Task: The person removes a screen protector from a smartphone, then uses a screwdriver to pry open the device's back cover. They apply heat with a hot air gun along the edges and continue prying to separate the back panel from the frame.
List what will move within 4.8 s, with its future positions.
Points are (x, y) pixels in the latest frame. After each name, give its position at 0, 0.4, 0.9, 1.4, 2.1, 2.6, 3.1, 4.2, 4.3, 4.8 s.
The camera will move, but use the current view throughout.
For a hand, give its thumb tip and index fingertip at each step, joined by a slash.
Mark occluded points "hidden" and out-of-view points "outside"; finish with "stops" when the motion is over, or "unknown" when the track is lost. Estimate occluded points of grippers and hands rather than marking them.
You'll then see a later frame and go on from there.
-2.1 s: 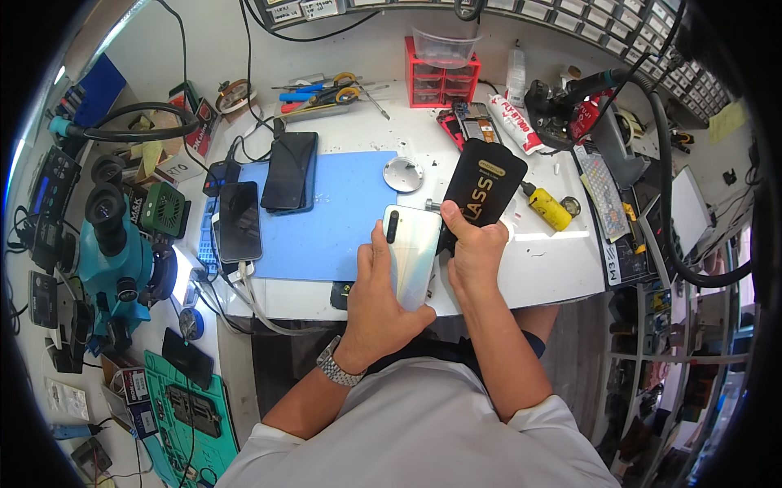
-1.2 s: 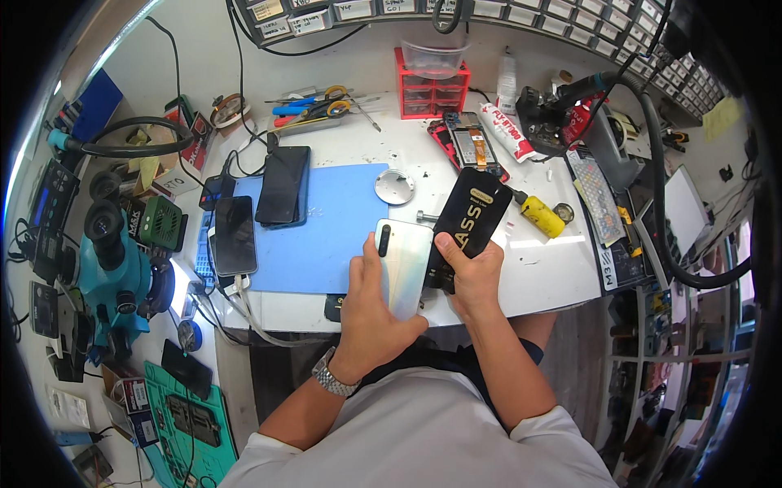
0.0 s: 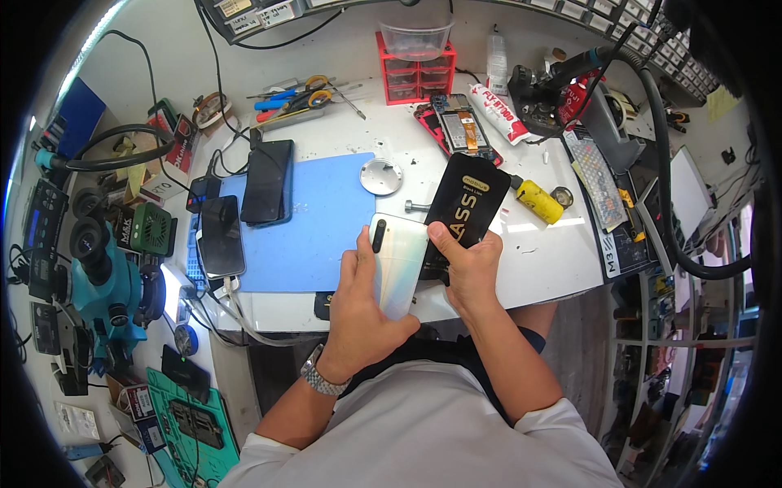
white smartphone: (398, 264) (402, 268) (393, 265) (393, 265) (395, 265) (397, 268) (394, 264) (318, 240) (316, 241) (312, 230)
black screen protector with gold lettering: (466, 211) (463, 210) (456, 219) (450, 236) (447, 239) (446, 237) (438, 241) (431, 229) (427, 233) (420, 217)
left hand: (407, 316)/(361, 228) (407, 321)/(363, 233) (406, 314)/(358, 230) (403, 315)/(358, 230) (406, 316)/(357, 232) (406, 322)/(361, 235) (404, 319)/(358, 233) (337, 262)/(325, 223) (337, 259)/(322, 226) (353, 232)/(302, 219)
right hand: (428, 228)/(438, 216) (433, 215)/(438, 211) (428, 225)/(433, 221) (434, 222)/(433, 221) (430, 223)/(433, 223) (432, 217)/(432, 215) (422, 225)/(424, 224) (426, 219)/(444, 192) (431, 216)/(456, 184) (372, 264)/(386, 248)

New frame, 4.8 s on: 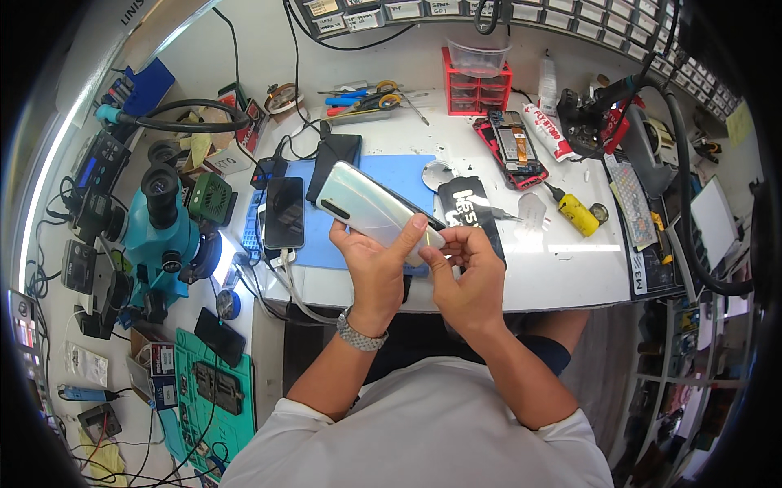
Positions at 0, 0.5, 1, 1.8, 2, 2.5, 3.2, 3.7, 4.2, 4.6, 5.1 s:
white smartphone: (376, 212) (384, 233) (387, 243) (397, 249) stops
left hand: (414, 218)/(367, 203) (295, 214)/(372, 177) (311, 240)/(383, 195) (335, 248)/(394, 206) (335, 243)/(393, 204) (337, 237)/(391, 201) (337, 236)/(393, 202) (335, 232)/(393, 202) (334, 230)/(392, 201) (336, 235)/(392, 202) (342, 236)/(395, 202)
right hand: (426, 249)/(440, 237) (429, 255)/(429, 243) (409, 237)/(418, 210) (407, 230)/(412, 226) (406, 226)/(409, 226) (409, 225)/(413, 227) (413, 227)/(414, 228) (413, 223)/(415, 227) (414, 221)/(417, 228) (408, 229)/(414, 223) (402, 224)/(408, 221)

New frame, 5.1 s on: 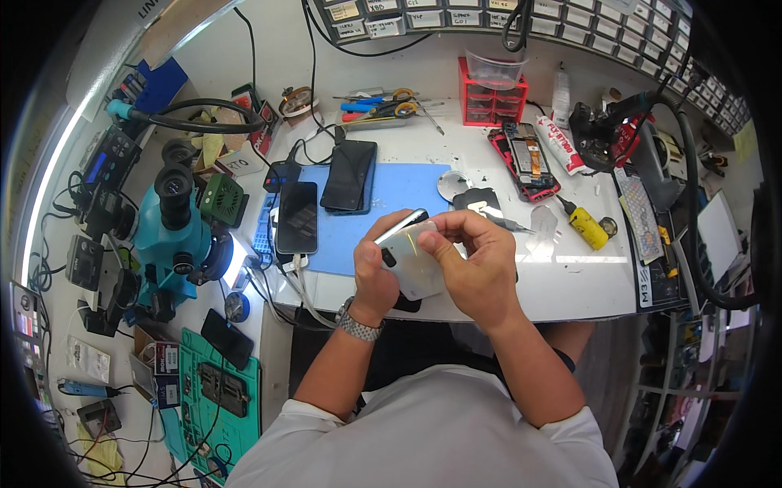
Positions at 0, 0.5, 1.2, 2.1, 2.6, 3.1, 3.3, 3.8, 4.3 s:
left hand: (360, 244)/(412, 212) (358, 235)/(414, 214) (359, 234)/(414, 213) (359, 231)/(414, 212) stops

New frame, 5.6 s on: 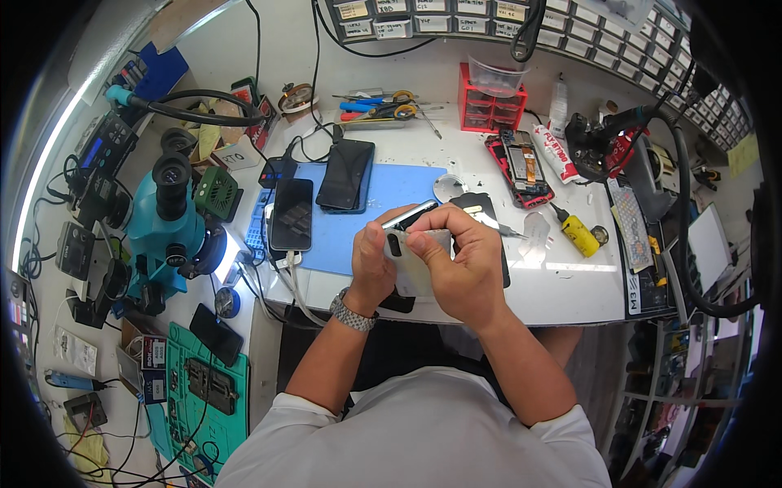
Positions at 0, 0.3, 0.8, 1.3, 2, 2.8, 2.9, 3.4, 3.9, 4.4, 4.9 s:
white smartphone: (412, 254) (412, 254) (414, 255) (408, 250) (410, 262) (408, 266) (407, 266) (441, 254) (439, 267) stops
left hand: (361, 219)/(419, 209) (360, 220)/(418, 209) (363, 220)/(419, 207) (353, 214)/(423, 198) (375, 247)/(414, 207) (369, 250)/(407, 206) (369, 250)/(407, 206) (402, 274)/(439, 234) (432, 308)/(446, 255) (441, 306)/(441, 247) (451, 302)/(444, 257)
right hand: (409, 235)/(414, 237) (407, 239)/(413, 238) (407, 241)/(413, 239) (396, 267)/(411, 232) (398, 286)/(399, 266) (397, 294)/(398, 271) (396, 294)/(397, 271) (425, 261)/(434, 235) (449, 249)/(462, 226) (445, 251)/(455, 237) (448, 248)/(456, 245)

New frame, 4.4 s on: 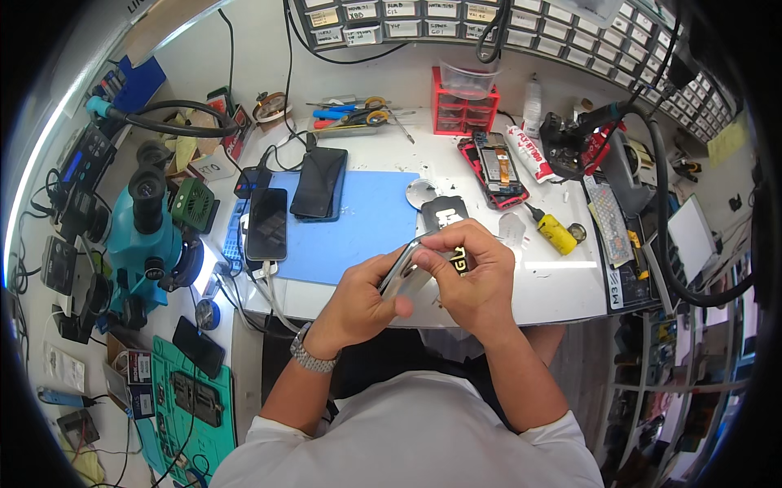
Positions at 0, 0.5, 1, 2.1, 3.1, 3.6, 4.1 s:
left hand: (415, 310)/(415, 252) (424, 307)/(419, 261) (418, 302)/(419, 256) (425, 290)/(421, 252) (424, 295)/(421, 258) stops
right hand: (418, 256)/(427, 241) (422, 252)/(430, 249) (423, 248)/(432, 248) (424, 239)/(430, 237) (425, 243)/(430, 243) stops

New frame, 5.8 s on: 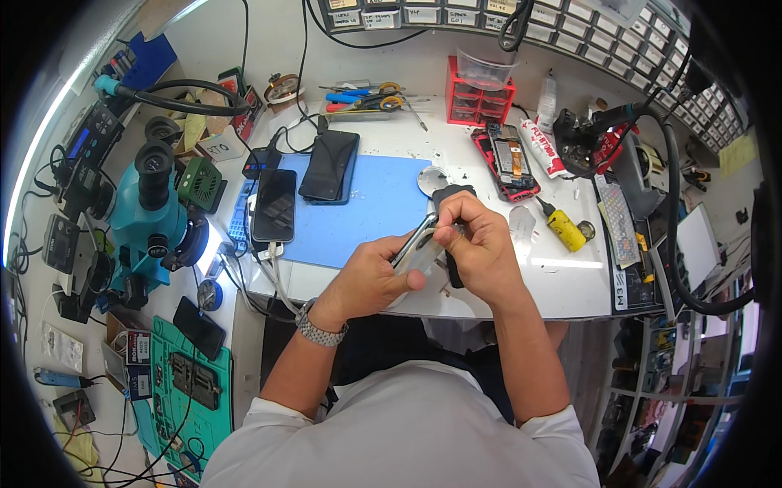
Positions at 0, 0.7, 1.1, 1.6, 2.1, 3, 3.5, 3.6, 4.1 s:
left hand: (428, 281)/(427, 252) (430, 273)/(428, 248) (435, 272)/(427, 247) (437, 273)/(429, 251) (434, 272)/(429, 252) (372, 258)/(422, 243) (382, 267)/(423, 251) (384, 268)/(424, 251) (389, 268)/(428, 245)
right hand: (434, 234)/(441, 231) (432, 227)/(432, 207) (440, 226)/(434, 212) (445, 223)/(442, 219) (444, 230)/(437, 222) (411, 238)/(424, 223) (426, 225)/(429, 217) (428, 225)/(429, 219) (432, 226)/(432, 226)

